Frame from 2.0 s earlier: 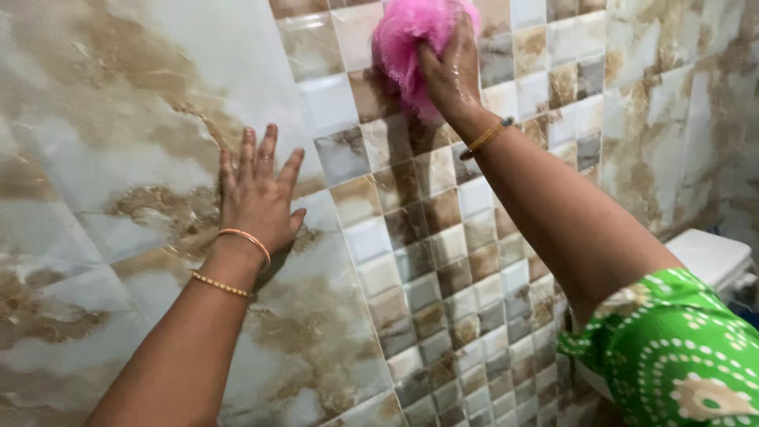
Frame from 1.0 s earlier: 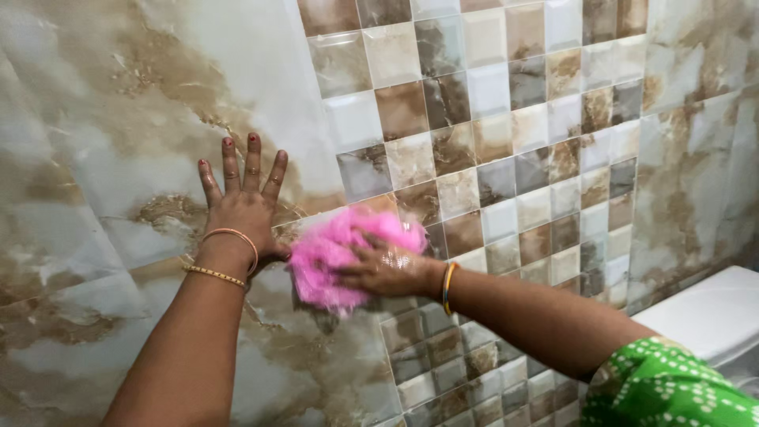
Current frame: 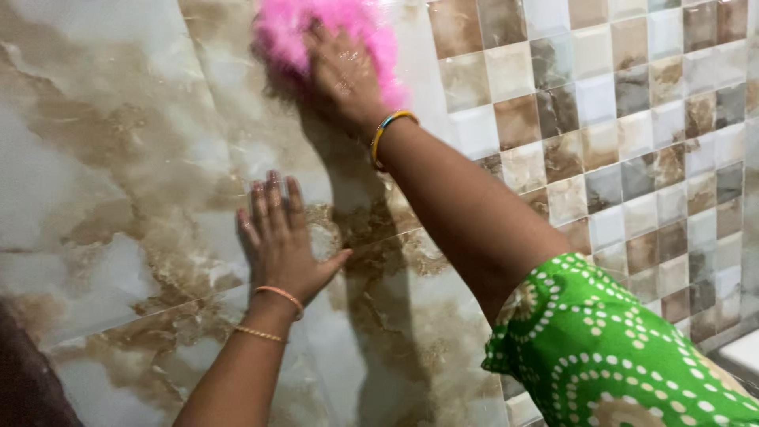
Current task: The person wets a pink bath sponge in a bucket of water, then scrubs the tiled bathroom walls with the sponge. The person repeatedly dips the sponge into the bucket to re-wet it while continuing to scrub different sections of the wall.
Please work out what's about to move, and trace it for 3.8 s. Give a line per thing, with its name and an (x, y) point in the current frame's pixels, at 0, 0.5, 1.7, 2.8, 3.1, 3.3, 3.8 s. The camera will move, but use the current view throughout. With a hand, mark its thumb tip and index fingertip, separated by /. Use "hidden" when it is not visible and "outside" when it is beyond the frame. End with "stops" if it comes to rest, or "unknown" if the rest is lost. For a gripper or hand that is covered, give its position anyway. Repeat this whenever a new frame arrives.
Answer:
pink mesh bath sponge: (323, 43) (270, 207) (154, 141) outside outside outside outside
left hand: (350, 252)/(286, 175) (299, 288)/(246, 253) (180, 219)/(109, 187) (149, 156)/(94, 101) (124, 159)/(52, 103) (99, 171)/(6, 123) outside
right hand: (292, 70)/(303, 29) (284, 276)/(257, 225) (174, 173)/(135, 144) outside unknown

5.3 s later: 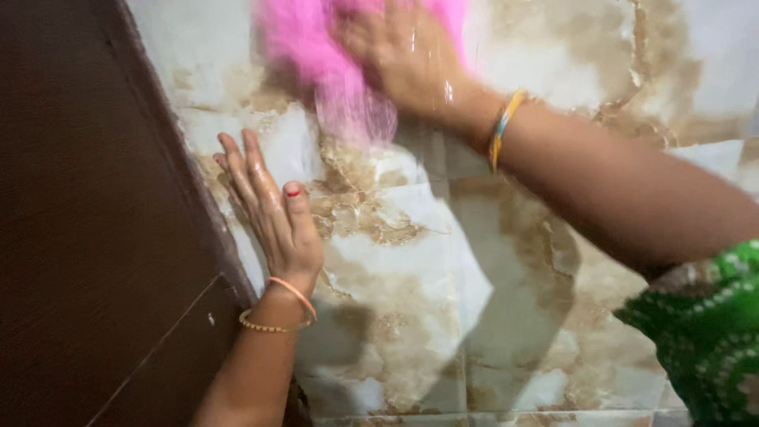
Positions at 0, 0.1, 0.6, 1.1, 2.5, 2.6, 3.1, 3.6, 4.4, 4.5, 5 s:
pink mesh bath sponge: (350, 42) (371, 127) (393, 125) (337, 60) (202, 135) (180, 126) (265, 254) (352, 268) (545, 267) (517, 274) (510, 135)
left hand: (292, 182)/(244, 131) (304, 196)/(253, 145) (348, 187)/(305, 123) (303, 222)/(264, 172) (250, 319)/(224, 273) (246, 315)/(219, 268) (240, 321)/(206, 264) (351, 299)/(320, 242) (445, 311)/(424, 244) (441, 313)/(420, 245) (551, 279)/(515, 197)
right hand: (377, 86)/(338, 54) (397, 176)/(362, 145) (428, 177)/(387, 146) (340, 118)/(308, 55) (198, 125)/(173, 119) (180, 94)/(182, 93) (309, 305)/(283, 282) (378, 302)/(357, 283) (551, 299)/(547, 281) (522, 305)/(515, 290) (523, 172)/(514, 150)

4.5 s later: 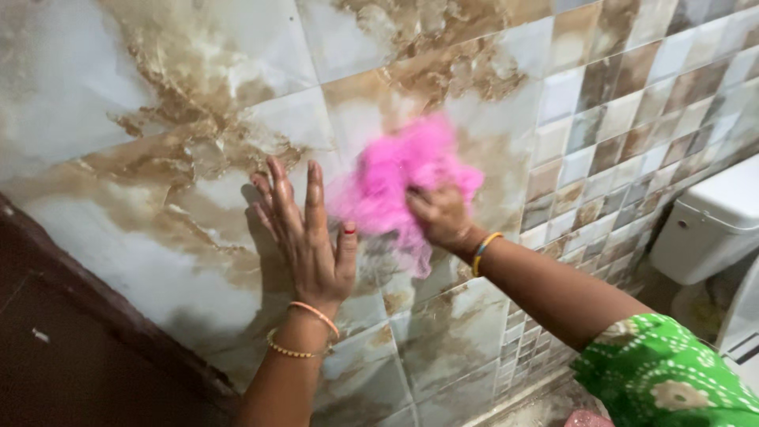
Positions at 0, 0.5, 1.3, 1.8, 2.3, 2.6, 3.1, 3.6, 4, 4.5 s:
pink mesh bath sponge: (406, 181) (375, 30) (524, 95) outside outside (649, 28) outside outside outside outside
left hand: (352, 224)/(312, 163) (444, 161)/(398, 86) (585, 123)/(585, 50) (642, 76)/outside (625, 85)/(642, 12) (635, 87)/(653, 15) (660, 40)/outside outside outside outside
right hand: (415, 208)/(407, 196) (394, 71)/(382, 48) (518, 133)/(516, 117) outside (706, 29)/(723, 22) (609, 88)/(617, 75) outside outside outside outside

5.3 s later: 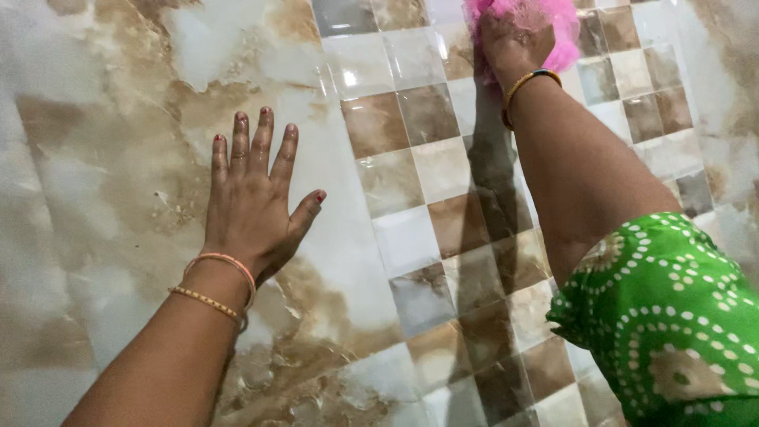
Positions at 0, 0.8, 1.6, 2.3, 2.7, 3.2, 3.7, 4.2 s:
pink mesh bath sponge: (524, 24) (102, 9) (486, 7) (552, 129) (472, 245) (560, 310) (645, 181) (727, 159)
left hand: (323, 192)/(292, 123) (269, 187)/(190, 110) (420, 189)/(398, 119) (484, 263)/(463, 191) (483, 316)/(451, 234) (489, 364)/(476, 295) (552, 320)/(551, 259) (602, 289)/(601, 231)
right hand: (483, 17)/(499, 27) (118, 61)/(91, 7) (446, 10)/(468, 20) (521, 156)/(549, 138) (464, 282)/(469, 247) (555, 346)/(566, 316) (623, 203)/(648, 189) (699, 170)/(703, 182)

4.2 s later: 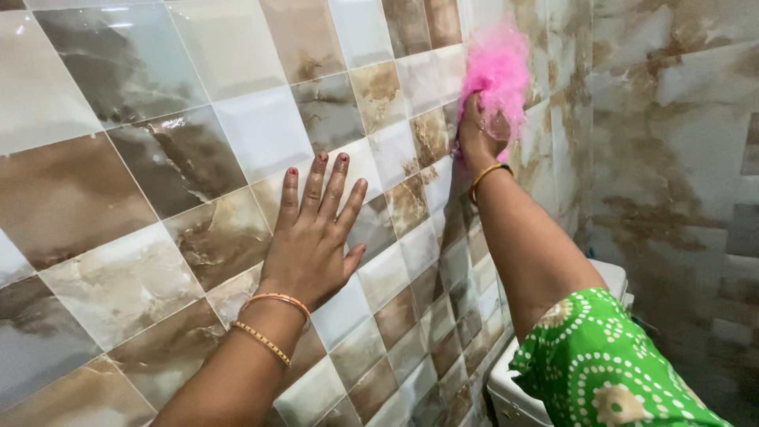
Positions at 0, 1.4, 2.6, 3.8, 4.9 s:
pink mesh bath sponge: (496, 85) outside (439, 131) (456, 215) outside
left hand: (365, 246)/(362, 177) (360, 182)/(345, 104) (387, 228)/(393, 169) (389, 257)/(397, 199) outside
right hand: (474, 97)/(478, 110) outside (423, 158)/(434, 141) (428, 235)/(460, 220) outside

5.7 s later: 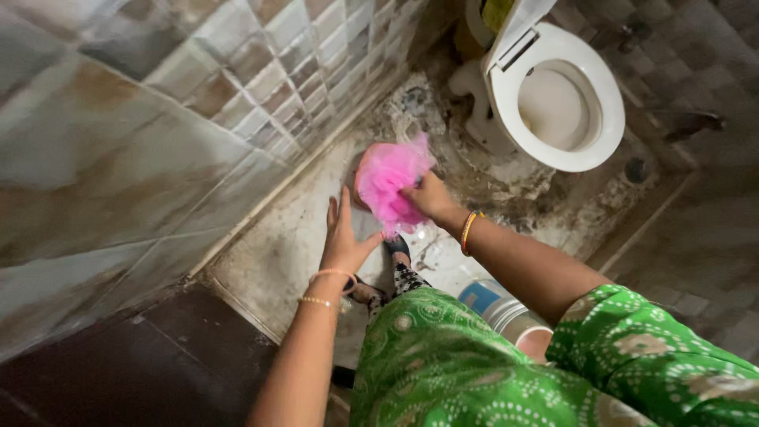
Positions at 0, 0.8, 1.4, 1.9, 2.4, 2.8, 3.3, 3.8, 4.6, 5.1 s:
pink mesh bath sponge: (394, 181) (400, 197) (397, 209) (400, 204) (404, 194) (405, 196) (405, 195) (426, 190) (405, 60) hidden
left hand: (384, 237)/(343, 189) (384, 233)/(374, 207) (394, 226)/(382, 211) (388, 192)/(394, 194) (397, 190)/(404, 191) (399, 190)/(406, 194) (398, 182)/(406, 188) (403, 169)/(405, 168) (340, 82)/(302, 12) unknown
right hand: (402, 191)/(406, 185) (405, 205)/(410, 201) (392, 217)/(398, 206) (397, 210)/(403, 195) (395, 193)/(399, 187) (404, 187)/(403, 185) (403, 188)/(403, 185) (429, 190)/(428, 170) (439, 33)/(425, 12) unknown

